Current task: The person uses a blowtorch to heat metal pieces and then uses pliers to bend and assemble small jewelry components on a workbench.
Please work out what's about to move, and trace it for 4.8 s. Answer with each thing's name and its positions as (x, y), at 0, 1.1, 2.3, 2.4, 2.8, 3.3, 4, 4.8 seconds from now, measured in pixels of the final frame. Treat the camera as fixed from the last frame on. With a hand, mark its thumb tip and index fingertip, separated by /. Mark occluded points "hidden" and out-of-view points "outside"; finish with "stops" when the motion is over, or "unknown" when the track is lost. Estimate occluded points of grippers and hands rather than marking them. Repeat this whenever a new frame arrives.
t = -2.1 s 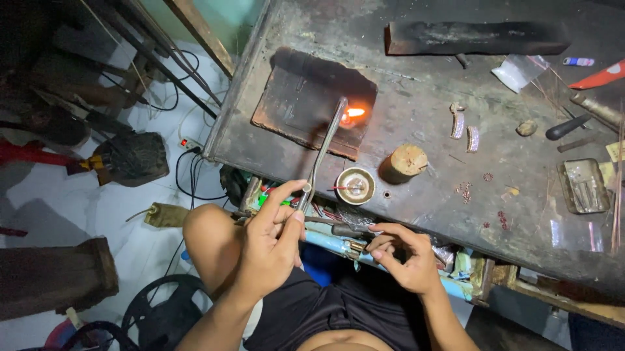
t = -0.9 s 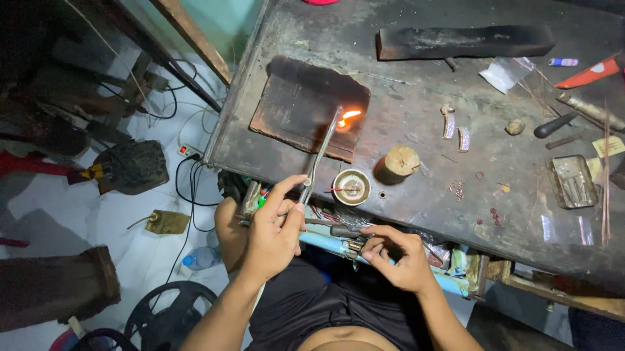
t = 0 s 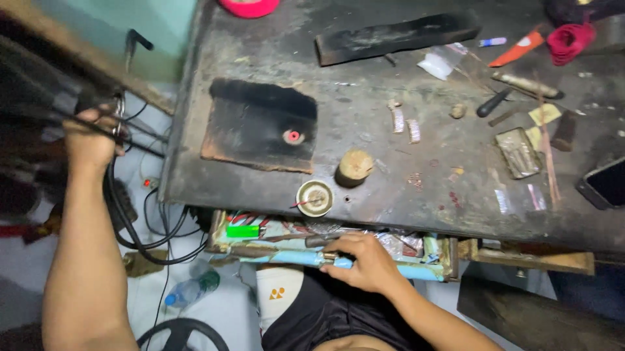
light blue workbench drawer: (330, 248) (331, 266) stops
small metal ring coil: (294, 136) (294, 136) (294, 136) (294, 136) (294, 136) (294, 136) (292, 137) (347, 203)
metal tweezers: hidden hidden (338, 254) (299, 214) (257, 147) (263, 148) (274, 146) (318, 220)
left hand: (113, 121)/(121, 113) (267, 254)/(273, 247) (335, 259)/(343, 250) (312, 230)/(321, 223) (268, 147)/(272, 142) (268, 148)/(270, 146) (275, 149)/(275, 145) (318, 221)/(321, 223)
right hand: (321, 269)/(325, 251) (318, 307)/(324, 293) (344, 284)/(359, 263) (355, 292)/(365, 265) (412, 257)/(415, 251) (417, 256)/(420, 253) (416, 257)/(419, 252) (394, 275)/(395, 274)

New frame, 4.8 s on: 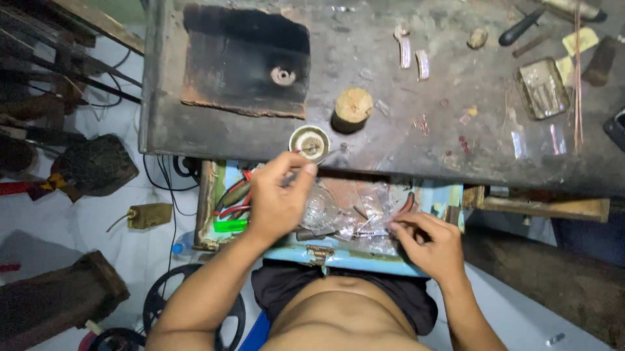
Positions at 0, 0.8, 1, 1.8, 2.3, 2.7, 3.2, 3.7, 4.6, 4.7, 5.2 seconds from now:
small metal ring coil: (343, 147) (390, 144) (390, 144) (390, 142) (389, 141) (390, 142) (389, 141) (389, 142) (388, 150) (392, 151) (401, 155)
metal tweezers: (311, 166) (367, 161) (366, 160) (370, 159) (369, 158) (370, 159) (369, 159) (369, 159) (369, 166) (370, 165) (375, 165)
silver nail clipper: (372, 233) (427, 181) (433, 162) (415, 150) (415, 152) (414, 152) (413, 152) (412, 153) (421, 156) (427, 159) (439, 206)
left hand: (310, 166)/(314, 169) (366, 162)/(369, 166) (367, 162)/(368, 165) (368, 161)/(370, 164) (368, 161)/(368, 165) (368, 162)/(369, 165) (367, 163)/(369, 167) (367, 163)/(368, 166) (365, 168)/(368, 170) (368, 166)/(369, 167) (377, 165)/(380, 167)
right hand: (392, 223)/(394, 222) (417, 190)/(421, 184) (415, 170)/(422, 168) (402, 162)/(411, 164) (402, 161)/(411, 164) (402, 161)/(410, 165) (400, 161)/(407, 165) (400, 161)/(408, 166) (405, 161)/(413, 165) (407, 163)/(415, 168) (417, 214)/(422, 210)

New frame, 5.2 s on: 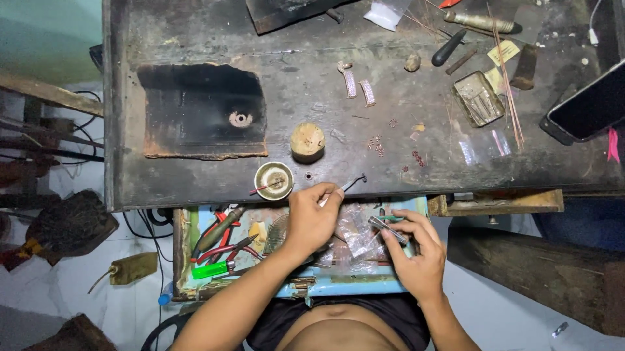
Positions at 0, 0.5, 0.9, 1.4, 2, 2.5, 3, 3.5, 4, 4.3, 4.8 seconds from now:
small metal ring coil: (363, 177) (350, 179) (345, 181) (344, 181) (340, 183) (341, 181) (348, 182) (345, 182) (350, 182) (342, 180) (342, 179)
metal tweezers: (340, 191) (328, 195) (328, 197) (326, 198) (323, 200) (326, 194) (334, 192) (331, 196) (327, 194) stops
silver nail clipper: (388, 230) (392, 231) (387, 227) (354, 198) (350, 200) (367, 198) (363, 193) (379, 192) stops
left hand: (341, 191)/(345, 192) (330, 196)/(332, 193) (324, 200)/(329, 206) (322, 206)/(328, 208) (322, 209)/(326, 208) (322, 199)/(324, 193) (332, 197)/(334, 190) (328, 203)/(330, 197) (322, 195)/(328, 194) (313, 197)/(317, 194) (323, 195)/(325, 190)
right hand: (386, 232)/(390, 228) (390, 233)/(394, 229) (384, 229)/(387, 225) (352, 199)/(359, 202) (347, 201)/(356, 204) (363, 197)/(372, 202) (358, 191)/(367, 196) (375, 191)/(384, 198) stops

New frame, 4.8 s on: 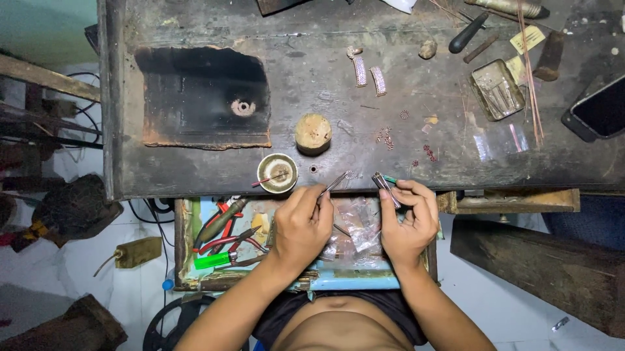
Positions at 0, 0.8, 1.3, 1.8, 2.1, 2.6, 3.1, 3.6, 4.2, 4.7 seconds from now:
small metal ring coil: (348, 174) (392, 114) stops
metal tweezers: (329, 189) (381, 127) (382, 142) (336, 184) (337, 177) (353, 195) (336, 225) (338, 212) (328, 201) (303, 218)
silver nail clipper: (387, 189) (393, 232) (385, 232) (364, 246) stops
left hand: (327, 191)/(329, 186) (375, 132)/(372, 136) (380, 142)/(380, 134) (328, 194)/(328, 186) (331, 186)/(332, 175) (347, 203)/(348, 195) (338, 227)/(338, 224) (331, 217)/(332, 214) (320, 207)/(321, 203) (303, 222)/(303, 214)
right hand: (383, 191)/(393, 196) (390, 234)/(395, 237) (382, 234)/(388, 237) (359, 251)/(364, 248) (362, 252)/(365, 250) (385, 232)/(389, 234) (385, 234)/(389, 233) (388, 235)/(394, 225) (373, 197)/(399, 170) (371, 197)/(390, 170)

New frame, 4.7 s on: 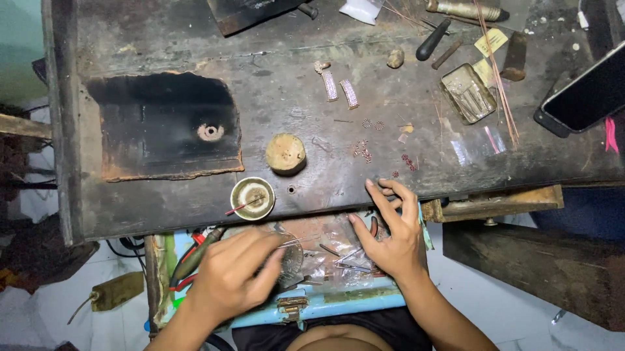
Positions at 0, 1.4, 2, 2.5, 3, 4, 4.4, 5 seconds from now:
metal tweezers: (280, 247) (211, 269) (211, 271) (213, 258) (220, 257) (220, 261) stops
red-handled pliers: (187, 282) (187, 282) (187, 282) (187, 282) (187, 282) (258, 218) (288, 227) (283, 226)
left hand: (281, 251)/(280, 242) (210, 276)/(209, 270) (210, 277)/(208, 268) (214, 268)/(210, 253) (221, 282)/(218, 270) (273, 231)/(286, 214) (302, 231)/(313, 236) (302, 235)/(306, 237)
right hand: (354, 214)/(369, 184) (347, 218)/(358, 183) (346, 220)/(351, 188) (345, 221)/(361, 187) (349, 220)/(361, 187) (352, 215)/(351, 189) (357, 210)/(363, 181) (353, 210)/(356, 199)

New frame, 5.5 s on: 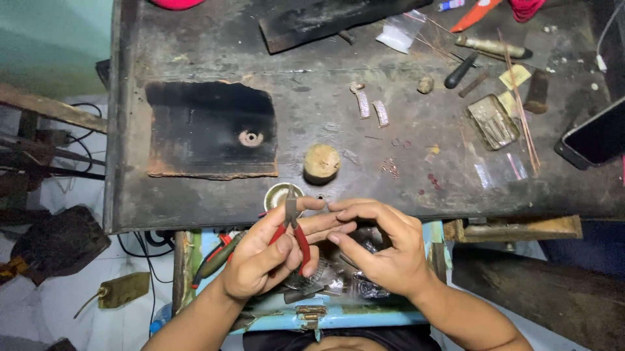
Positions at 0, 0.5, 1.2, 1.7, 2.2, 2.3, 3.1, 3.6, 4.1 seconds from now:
red-handled pliers: (291, 222) (299, 216) (298, 218) (298, 222) (265, 185) (263, 181) (278, 195) (284, 194) (280, 189)
left hand: (290, 239)/(322, 203) (295, 226)/(334, 199) (292, 239)/(338, 199) (293, 244)/(340, 201) (276, 205)/(307, 150) (274, 202)/(304, 150) (287, 218)/(319, 170) (281, 218)/(329, 170) (276, 210)/(328, 165)
right hand: (331, 234)/(342, 220) (338, 239)/(347, 211) (341, 247)/(344, 224) (341, 249)/(353, 221) (326, 195)/(346, 155) (326, 194)/(344, 156) (326, 207)/(332, 191) (324, 222)/(334, 189) (326, 217)/(336, 185)

